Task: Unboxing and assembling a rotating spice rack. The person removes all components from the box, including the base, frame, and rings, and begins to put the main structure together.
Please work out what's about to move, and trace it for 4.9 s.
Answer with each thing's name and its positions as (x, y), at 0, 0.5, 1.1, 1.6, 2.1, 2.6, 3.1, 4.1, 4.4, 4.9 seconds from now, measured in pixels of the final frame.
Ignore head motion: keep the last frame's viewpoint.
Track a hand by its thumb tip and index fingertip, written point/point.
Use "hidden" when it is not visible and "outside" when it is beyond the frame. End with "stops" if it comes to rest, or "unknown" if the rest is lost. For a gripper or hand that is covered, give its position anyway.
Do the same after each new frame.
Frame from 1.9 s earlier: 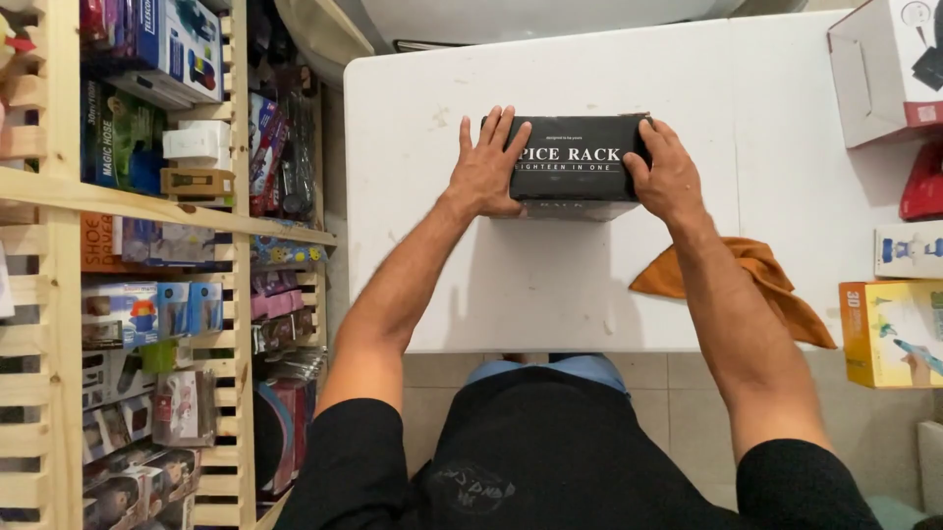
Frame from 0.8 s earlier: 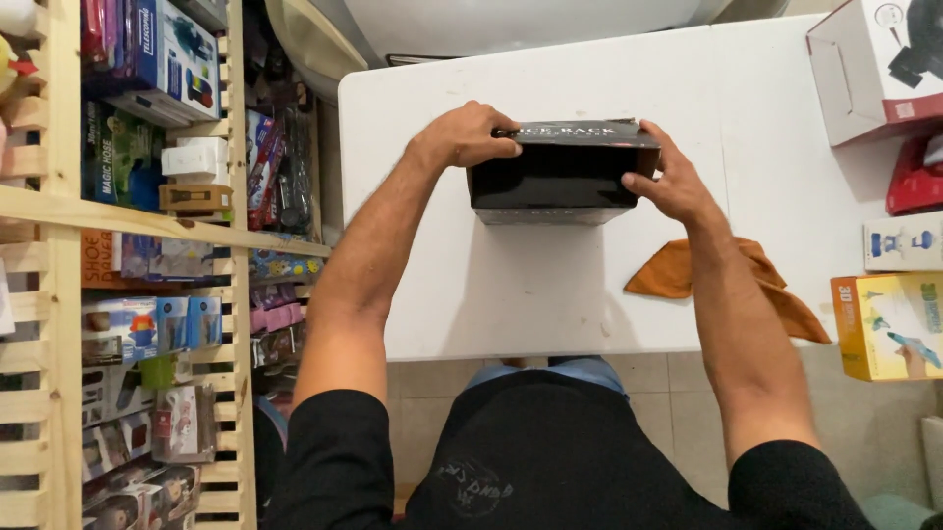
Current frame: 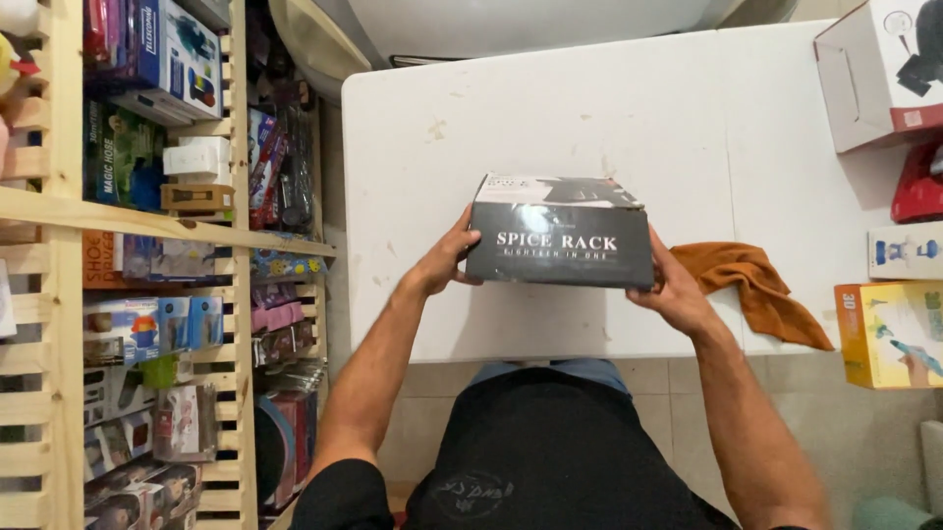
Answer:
spice rack cardboard box: (560, 233) (553, 274) (544, 257) (539, 213) (543, 173) stops
bunch of black plastic ring holders: hidden hidden hidden (543, 245) (543, 245) (543, 245) (543, 245) (538, 232) (534, 234) (520, 228)
left hand: (488, 227)/(478, 196) (499, 342)/(482, 271) (499, 326)/(487, 278) (405, 184)/(466, 195) (453, 254)/(462, 255) (470, 284)/(473, 281) (498, 260)/(491, 250) (511, 240)/(500, 224) (513, 251)/(498, 231) (506, 262)/(506, 240)
right hand: (624, 296)/(647, 220) (612, 374)/(632, 310) (598, 358)/(607, 297) (680, 171)/(680, 156) outside (613, 63)/(608, 47) (594, 201)/(605, 201) (557, 245)/(573, 238) (566, 245)/(572, 234) (530, 232)/(538, 222)

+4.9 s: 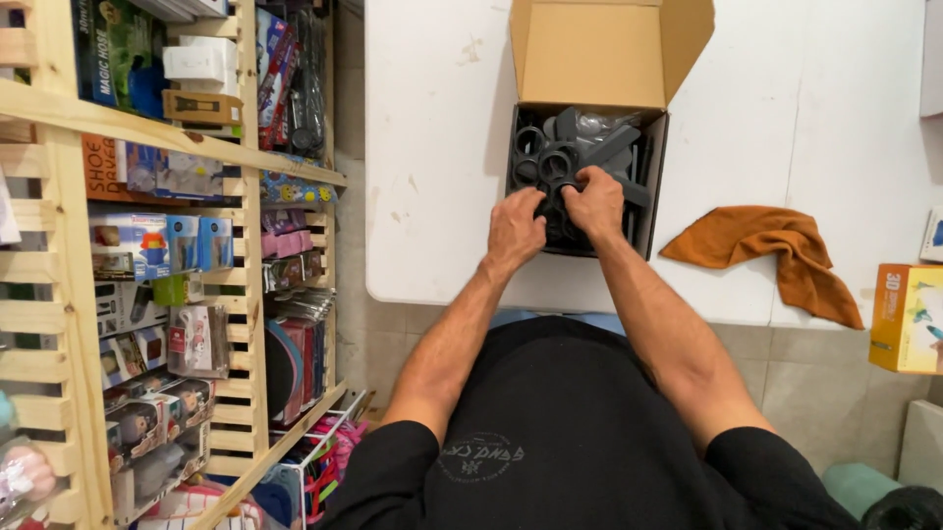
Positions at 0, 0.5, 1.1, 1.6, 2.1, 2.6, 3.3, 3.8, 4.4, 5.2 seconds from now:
bunch of black plastic ring holders: (551, 180) (557, 177) (560, 188) (562, 221) (571, 239) (428, 187) (435, 148) (435, 137) (421, 56) (416, 67)
left hand: (542, 217)/(544, 193) (525, 201)/(527, 180) (530, 199)/(531, 187) (574, 228)/(550, 201) (578, 248)/(563, 224) (431, 192)/(411, 184) (422, 149)/(408, 149) (442, 155)/(408, 113) (423, 75)/(399, 39) (490, 205)/(468, 169)
right hand: (570, 186)/(579, 176) (583, 186)/(589, 182) (577, 188)/(575, 173) (562, 216)/(572, 197) (574, 224)/(588, 192) (574, 274)/(577, 251) (583, 275)/(586, 255) (591, 275)/(594, 256) (608, 279)/(609, 267) (625, 201)/(626, 174)

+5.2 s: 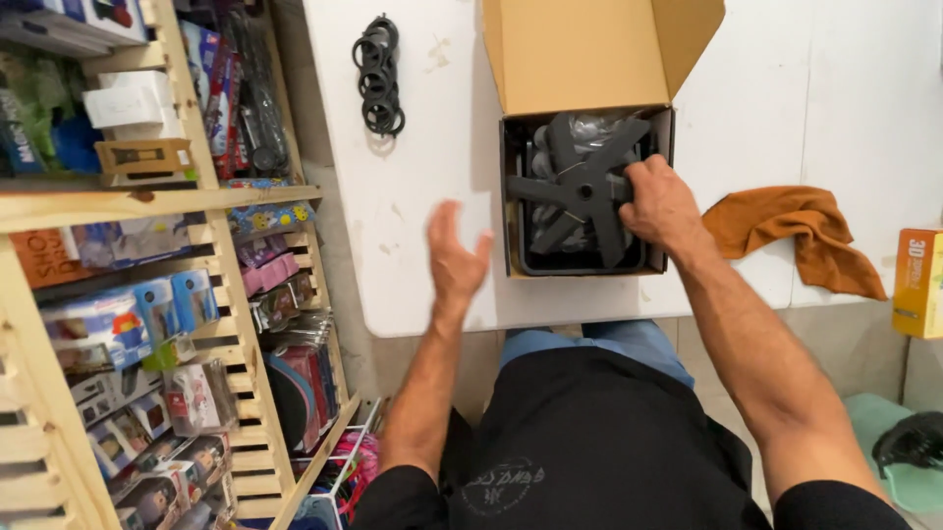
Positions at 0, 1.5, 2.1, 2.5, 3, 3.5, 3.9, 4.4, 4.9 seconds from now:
black six-armed star piece: (584, 190) (419, 233) stops
clear bag of white shaker lids: (592, 132) (592, 132) (580, 147) (602, 252) (659, 311) (750, 286) (765, 270) (668, 287) (644, 296)
left hand: (489, 238)/(458, 204) (424, 254)/(411, 243) (579, 189)/(550, 146) (622, 279)/(595, 262) (695, 335)/(680, 311) (782, 353)/(741, 304) (804, 394)/(764, 286) (650, 327)/(631, 292) (589, 300)/(600, 260)
right hand: (633, 208)/(631, 177) (630, 196)/(634, 173) (619, 161)/(620, 153) (611, 260)/(614, 254) (687, 290)/(685, 285) (809, 313)/(850, 211) (782, 260)/(815, 220) (679, 301)/(719, 266) (724, 293)/(788, 233)

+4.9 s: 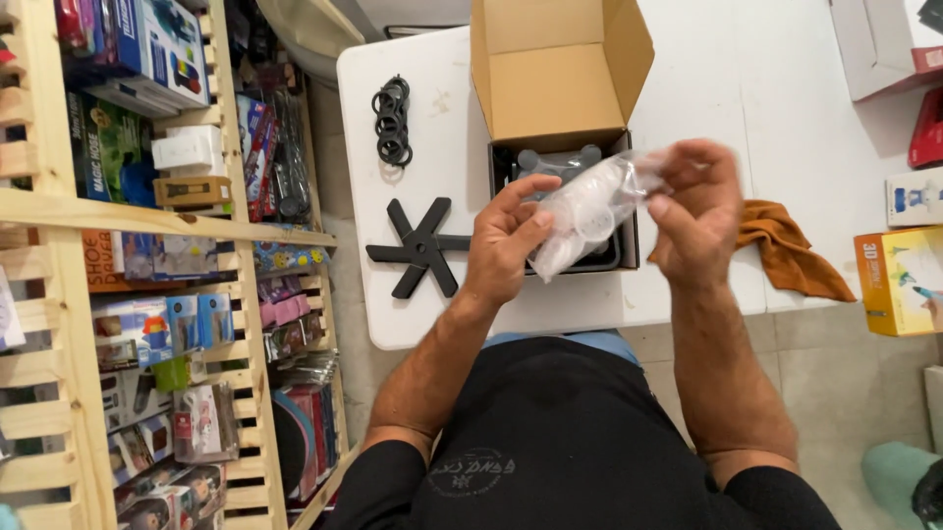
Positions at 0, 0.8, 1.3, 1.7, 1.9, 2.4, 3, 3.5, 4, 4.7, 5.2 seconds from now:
clear bag of white shaker lids: (589, 209) (585, 238) (489, 164) (384, 182) (403, 175) (397, 182) stops
round black plastic hub: hidden hidden hidden hidden hidden hidden (537, 167) (577, 215) (560, 227) (569, 235) (528, 222)
left hand: (545, 214)/(553, 184) (539, 243)/(553, 190) (449, 182)/(452, 173) (370, 198)/(363, 188) (391, 194)/(374, 184) (468, 233)/(450, 207) (507, 206)/(499, 186) (565, 220)/(565, 196) (577, 250)/(560, 207) (571, 258)/(569, 205) (544, 236)/(531, 208)
right hand: (648, 197)/(686, 144) (643, 213)/(633, 191) (644, 196)/(676, 150) (617, 237)/(626, 206) (612, 243)/(618, 215) (525, 189)/(531, 176) (548, 176)/(549, 181) (584, 208)/(580, 220) (566, 228)/(566, 215) (594, 242)/(632, 241) (595, 240)/(626, 252)

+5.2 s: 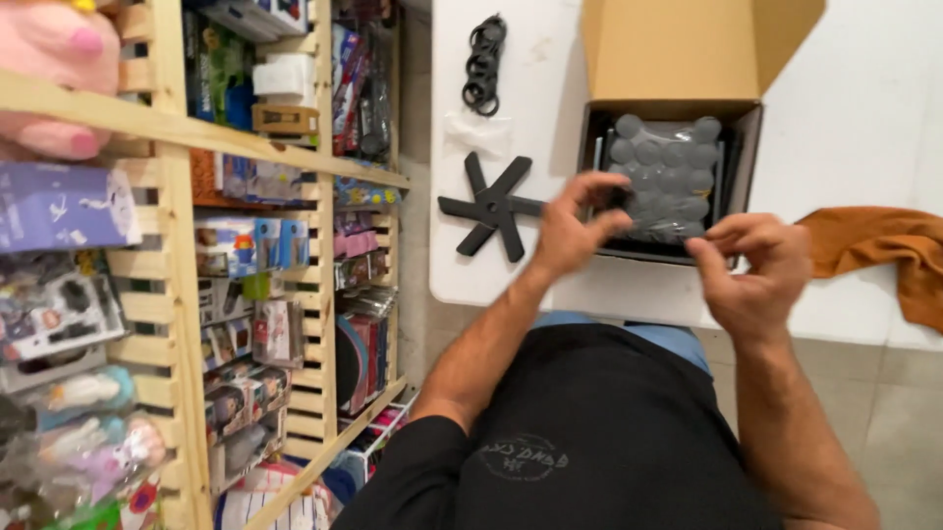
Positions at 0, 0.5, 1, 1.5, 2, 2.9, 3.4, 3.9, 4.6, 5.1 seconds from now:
round black plastic hub: (614, 199) (489, 197) (489, 199) hidden hidden (493, 201) stops
round black plastic hub: hidden hidden hidden hidden hidden (705, 199) (687, 235) (690, 232) (644, 235) (492, 151)
left hand: (630, 217)/(622, 183) (505, 201)/(490, 183) (506, 203)/(492, 183) (615, 134)/(606, 130) (595, 149)/(586, 133) (638, 296)/(692, 225) (681, 285)/(698, 236) (667, 316)/(694, 235) (649, 238)/(664, 219) (491, 147)/(493, 149)
right hand: (690, 234)/(727, 255) (681, 250)/(695, 227) (703, 228)/(713, 219) (688, 243)/(696, 232) (704, 255)/(710, 241) (694, 204)/(704, 186) (683, 247)/(685, 229) (695, 245)/(703, 222) (638, 251)/(647, 246) (672, 251)/(677, 234)

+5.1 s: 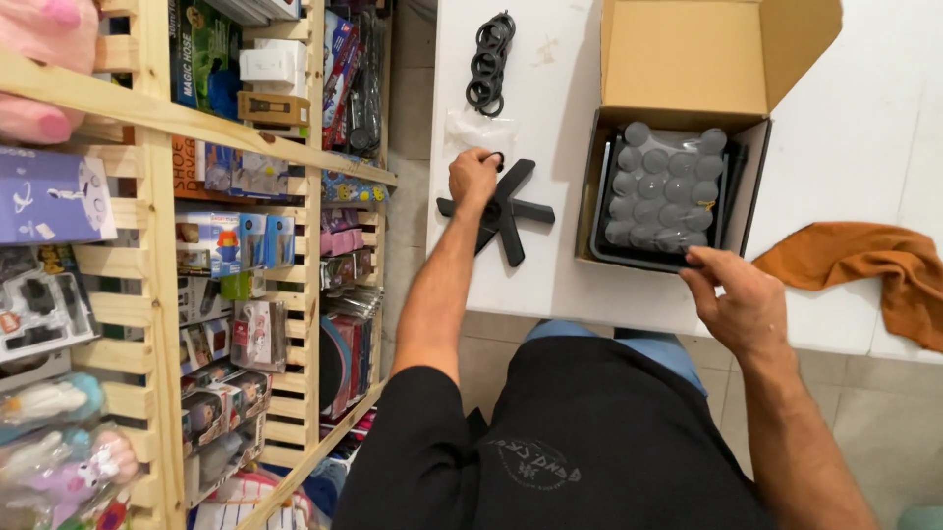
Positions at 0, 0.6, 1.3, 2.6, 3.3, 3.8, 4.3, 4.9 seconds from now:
black U-shaped frame: (651, 258) (651, 258) (660, 254) (510, 209) (514, 218) stops
small brass screw: (707, 205) (707, 205) (707, 205) (685, 208) (614, 184) (506, 78) (521, 79) (521, 79)
left hand: (496, 157)/(496, 159) (499, 148)/(490, 134) (616, 261)/(615, 255) (496, 218)/(489, 213) (615, 190)/(616, 183) (503, 86)/(508, 75) (613, 185)/(605, 149) (629, 223)/(594, 200)
right hand: (684, 271)/(690, 254) (718, 254)/(726, 236) (728, 241)/(738, 223) (681, 208)/(686, 200) (614, 187)/(618, 178) (699, 209)/(702, 202) (694, 241)/(725, 216) (677, 262)/(709, 236)

